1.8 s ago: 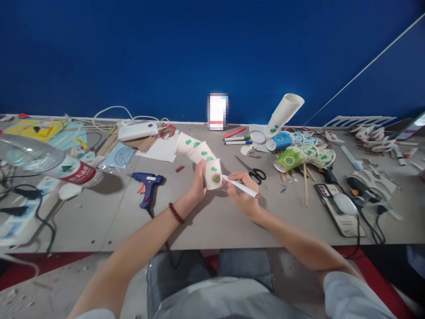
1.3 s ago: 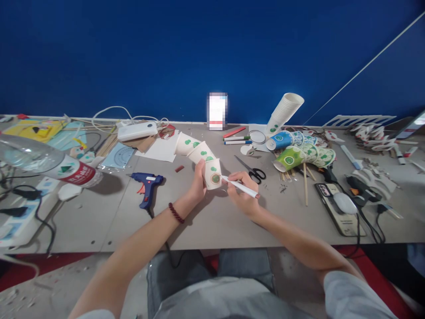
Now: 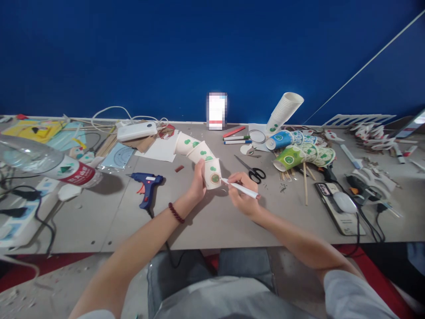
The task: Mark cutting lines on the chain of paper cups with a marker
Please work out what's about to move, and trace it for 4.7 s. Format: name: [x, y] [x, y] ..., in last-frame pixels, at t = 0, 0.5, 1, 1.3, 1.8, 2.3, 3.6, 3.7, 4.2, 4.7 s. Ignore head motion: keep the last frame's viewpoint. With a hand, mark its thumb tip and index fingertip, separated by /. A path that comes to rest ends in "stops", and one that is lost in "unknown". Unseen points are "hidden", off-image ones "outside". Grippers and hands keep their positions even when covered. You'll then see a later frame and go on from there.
right hand: [232, 185]/[230, 186] [232, 187]/[230, 187] [231, 188]/[230, 188] [229, 188]/[228, 189] [227, 187]/[226, 187] [226, 182]/[224, 180] [226, 182]/[224, 181] [225, 183]/[223, 182] [226, 182]/[225, 180] [224, 185]/[222, 183]

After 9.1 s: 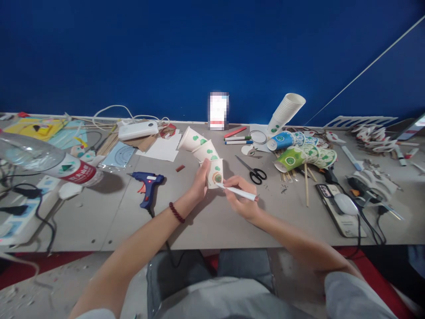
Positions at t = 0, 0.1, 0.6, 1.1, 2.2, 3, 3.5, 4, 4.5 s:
white paper cup chain with green spots: [207, 152] [207, 152] [207, 153] [206, 152] [195, 155] [189, 157] stops
white marker pen: [238, 191] [237, 191] [238, 191] [239, 191] [241, 188] [241, 182] stops
left hand: [208, 156]/[218, 162] [208, 156]/[217, 161] [208, 156]/[217, 161] [208, 156]/[217, 161] [197, 156]/[205, 154] [200, 156]/[205, 156] stops
right hand: [226, 189]/[225, 189] [226, 188]/[224, 187] [227, 189]/[225, 189] [227, 189]/[225, 189] [231, 184]/[230, 183] [231, 178]/[230, 175] stops

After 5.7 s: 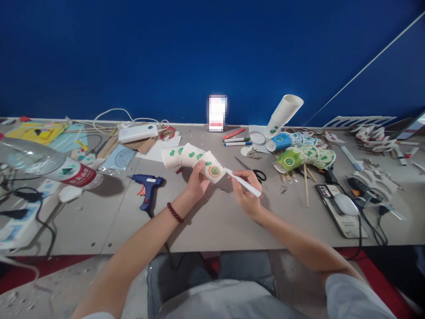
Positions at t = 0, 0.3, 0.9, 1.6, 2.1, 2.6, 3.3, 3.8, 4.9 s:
white paper cup chain with green spots: [193, 157] [197, 158] [197, 158] [197, 158] [198, 158] [200, 154] [211, 154] [217, 155] [216, 156]
left hand: [204, 159]/[206, 158] [209, 163]/[211, 162] [209, 163]/[210, 162] [209, 163]/[211, 162] [210, 163]/[212, 161] [210, 163]/[210, 160] [211, 163]/[217, 165] [216, 166]/[221, 166] [216, 165]/[221, 168]

